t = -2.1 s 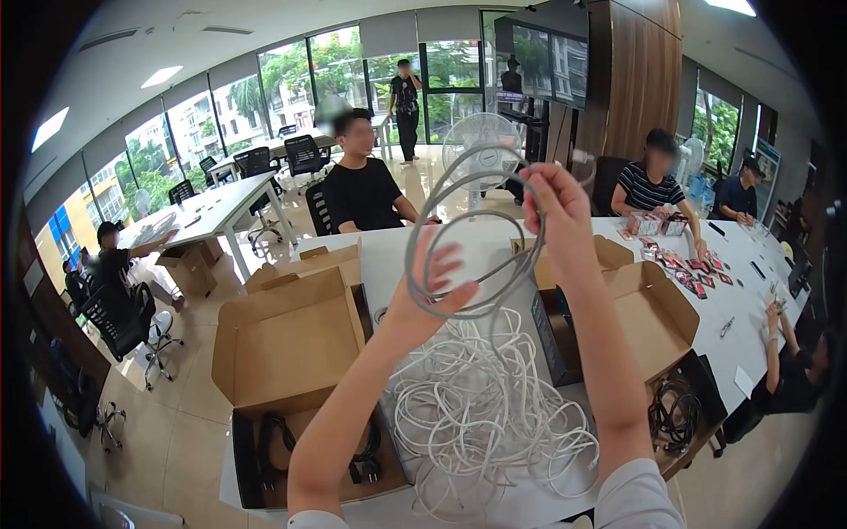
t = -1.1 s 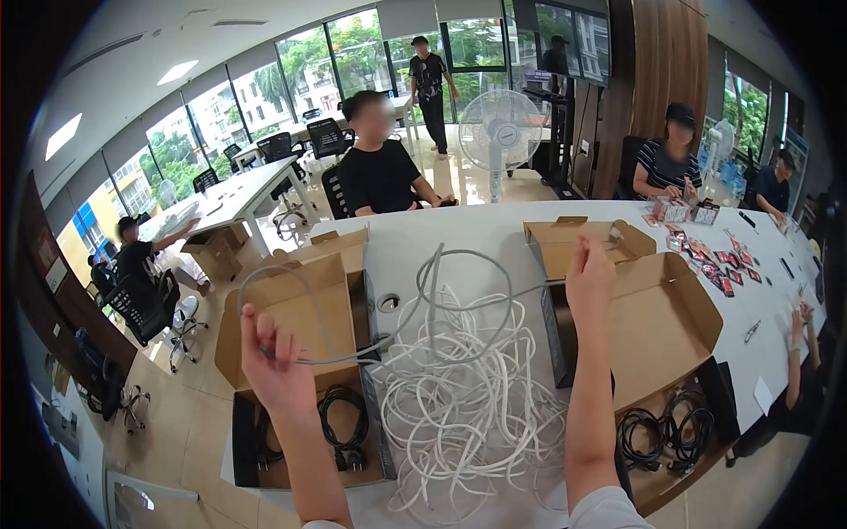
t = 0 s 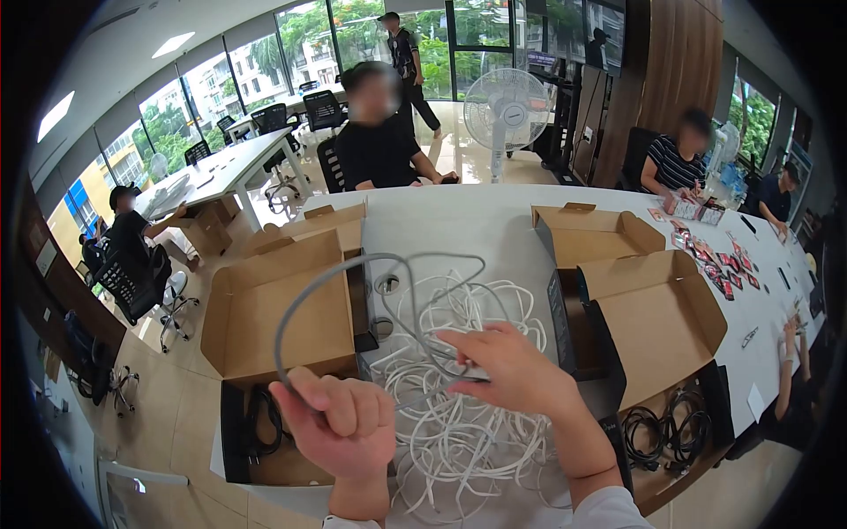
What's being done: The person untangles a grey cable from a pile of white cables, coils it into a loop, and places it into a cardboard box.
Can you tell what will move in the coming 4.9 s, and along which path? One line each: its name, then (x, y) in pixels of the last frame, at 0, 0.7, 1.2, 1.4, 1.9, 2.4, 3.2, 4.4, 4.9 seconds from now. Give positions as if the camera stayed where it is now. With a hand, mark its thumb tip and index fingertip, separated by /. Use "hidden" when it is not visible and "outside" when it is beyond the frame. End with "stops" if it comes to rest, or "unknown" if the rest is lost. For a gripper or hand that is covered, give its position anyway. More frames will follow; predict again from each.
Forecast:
grey network cable: (397, 298) (409, 306) (433, 335) (462, 330) (575, 324) (576, 288) (489, 309) (433, 331) (387, 346)
left hand: (267, 384)/(318, 404) (216, 356)/(233, 350) (312, 395)/(387, 408) (337, 397)/(406, 401) (443, 374)/(466, 352) (447, 358)/(453, 348) (420, 345)/(420, 320) (357, 325)/(374, 327) (258, 348)/(274, 358)
right hand: (457, 393)/(443, 335) (564, 269)/(561, 265) (489, 363)/(489, 322) (488, 344)/(488, 349) (620, 292)/(625, 266) (646, 307)/(657, 306) (526, 300)/(513, 312) (469, 405)/(455, 345) (512, 330)/(515, 296)

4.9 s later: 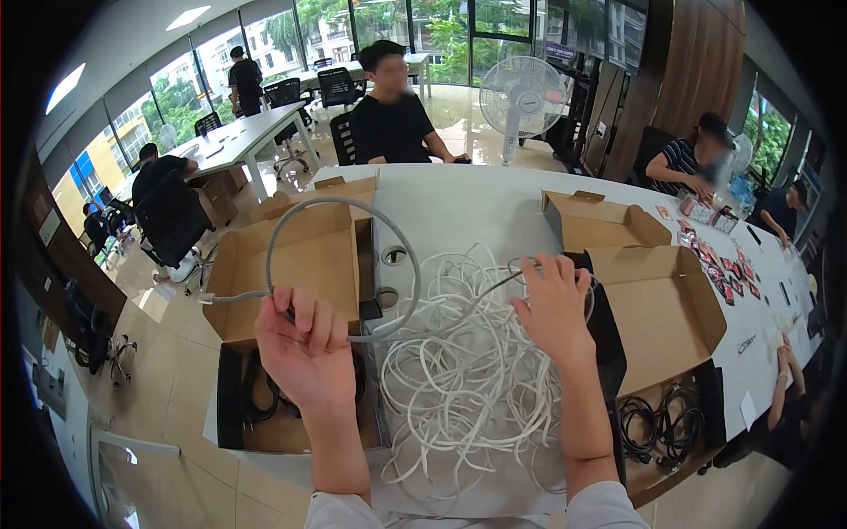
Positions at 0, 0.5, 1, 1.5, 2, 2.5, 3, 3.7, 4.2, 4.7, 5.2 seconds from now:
grey network cable: (397, 304) (359, 316) (359, 327) (366, 306) (479, 258) (437, 301) (412, 270) (453, 297) (468, 297) (525, 256) (545, 249)
left hand: (267, 296)/(283, 307) (211, 325)/(224, 329) (184, 350)/(197, 355) (225, 310)/(245, 311) (380, 309)/(388, 318) (451, 324)/(444, 295) (406, 295)/(395, 258) (460, 328)/(470, 285) (489, 362)/(495, 288) (331, 313)/(370, 348) (373, 289)/(355, 247)
right hand: (519, 303)/(525, 268) (551, 286)/(560, 262) (568, 279)/(569, 258) (570, 249)/(564, 251) (627, 236)/(607, 220) (529, 437)/(485, 408) (518, 490)/(478, 461) (549, 282)/(528, 290) (520, 303)/(510, 318) (635, 233)/(621, 234) (670, 237)/(658, 232)

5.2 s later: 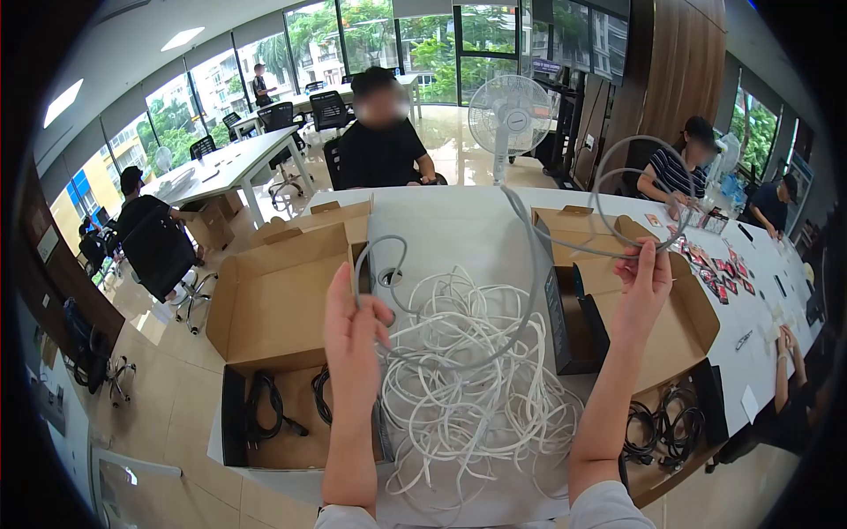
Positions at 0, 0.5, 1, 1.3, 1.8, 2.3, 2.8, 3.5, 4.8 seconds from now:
grey network cable: (529, 264) (516, 323) (473, 338) (466, 352) (483, 359) (483, 369) (483, 378) (416, 301) (473, 269)
left hand: (372, 309)/(354, 270) (443, 392)/(446, 316) (465, 370)/(457, 337) (375, 314)/(401, 345) (438, 340)/(441, 363) (437, 338)/(453, 356) (438, 366)/(454, 368) (335, 305)/(352, 303) (294, 308)/(311, 316)
right hand: (651, 244)/(639, 241) (592, 263)/(586, 259) (537, 310)/(540, 306) (538, 328)/(550, 332) (542, 289)/(544, 285) (530, 299)/(529, 282) (529, 330)/(515, 320) (481, 340)/(495, 277) (669, 252)/(660, 245)

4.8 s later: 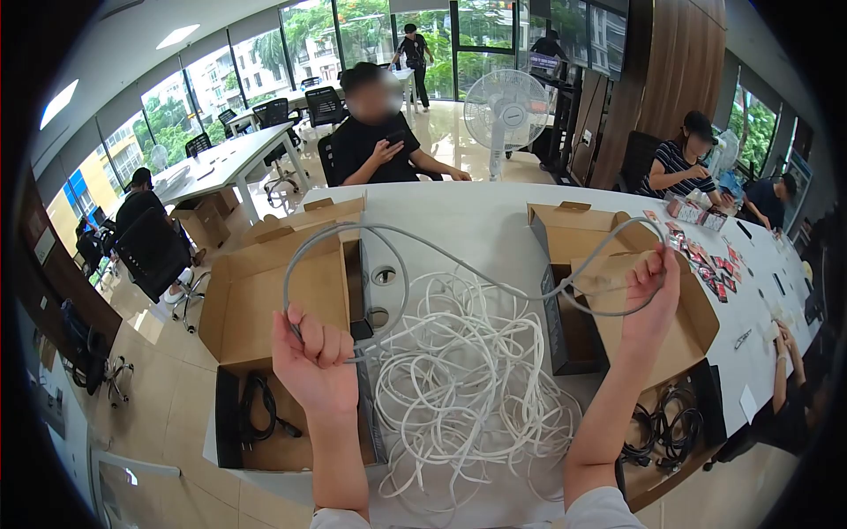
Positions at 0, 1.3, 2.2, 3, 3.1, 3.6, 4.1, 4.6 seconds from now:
grey network cable: (463, 271) (519, 330) (483, 294) (488, 323) (492, 326) (493, 331) (469, 314) (476, 340)
left hand: (279, 312)/(296, 320) (464, 381)/(476, 367) (330, 304)/(341, 294) (421, 330)/(436, 337) (433, 334)/(446, 350) (428, 339)/(443, 350) (434, 332)/(436, 344) (425, 343)/(439, 355)
right hand: (670, 252)/(660, 245) (596, 284)/(575, 278) (635, 257)/(605, 251) (582, 286)/(566, 268) (589, 271)/(574, 255) (624, 264)/(616, 260) (584, 300)/(582, 266) (502, 349)/(490, 343)

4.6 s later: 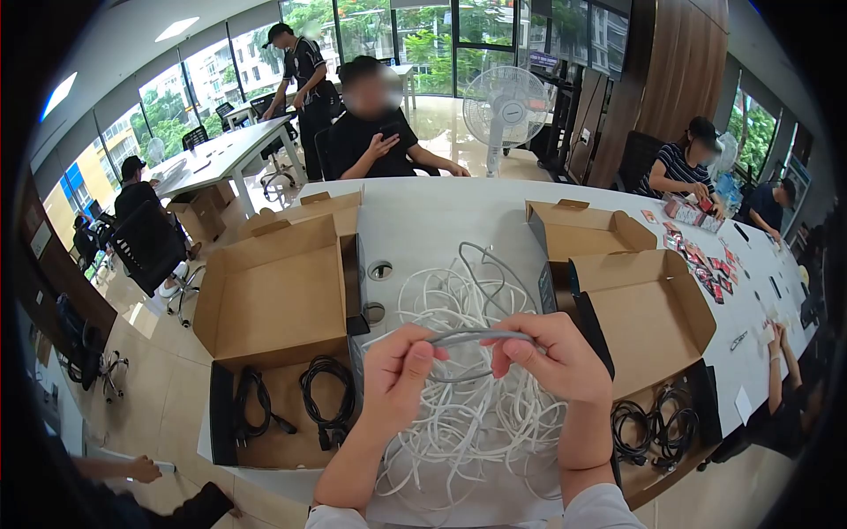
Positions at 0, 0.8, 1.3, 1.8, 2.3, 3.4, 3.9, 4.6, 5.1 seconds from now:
grey network cable: (476, 337) (535, 266) (534, 265) (593, 255) (518, 284) (525, 279) (462, 298) (448, 309) (455, 298)
left hand: (425, 340)/(439, 352) (476, 363)/(475, 334) (469, 336)/(478, 311) (449, 351)/(462, 333) (467, 359)/(460, 287) (455, 330)/(472, 310) (394, 324)/(411, 292) (368, 306)/(385, 331) (341, 307)/(361, 332)
right hand: (504, 346)/(491, 340) (624, 271)/(600, 303) (637, 282)/(603, 314) (681, 291)/(648, 316) (614, 287)/(578, 323) (636, 294)/(598, 324) (553, 288)/(536, 326) (499, 305)/(500, 280) (559, 269)/(579, 239)

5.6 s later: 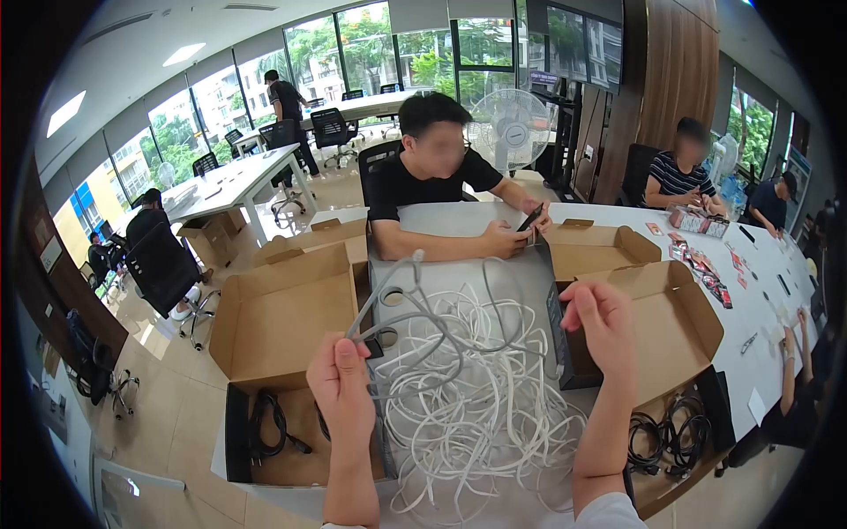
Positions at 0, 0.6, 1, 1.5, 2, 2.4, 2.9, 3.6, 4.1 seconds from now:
grey network cable: (417, 324) (460, 345) (473, 364) (467, 367) (427, 328) (445, 343) (479, 373) (482, 370) (483, 383)
left hand: (339, 339)/(363, 356) (439, 362)/(427, 362) (454, 373)/(448, 357) (467, 371)/(460, 362) (353, 322)/(365, 343) (380, 323)/(411, 334) (463, 377)/(477, 387) (448, 363)/(462, 368) (460, 391)/(478, 364)
right hand: (574, 299)/(564, 291) (488, 365)/(468, 347) (505, 369)/(489, 361) (500, 371)/(490, 348) (499, 358)/(503, 326) (532, 338)/(535, 297) (503, 378)/(491, 300) (497, 364)/(494, 353) (501, 372)/(491, 358)

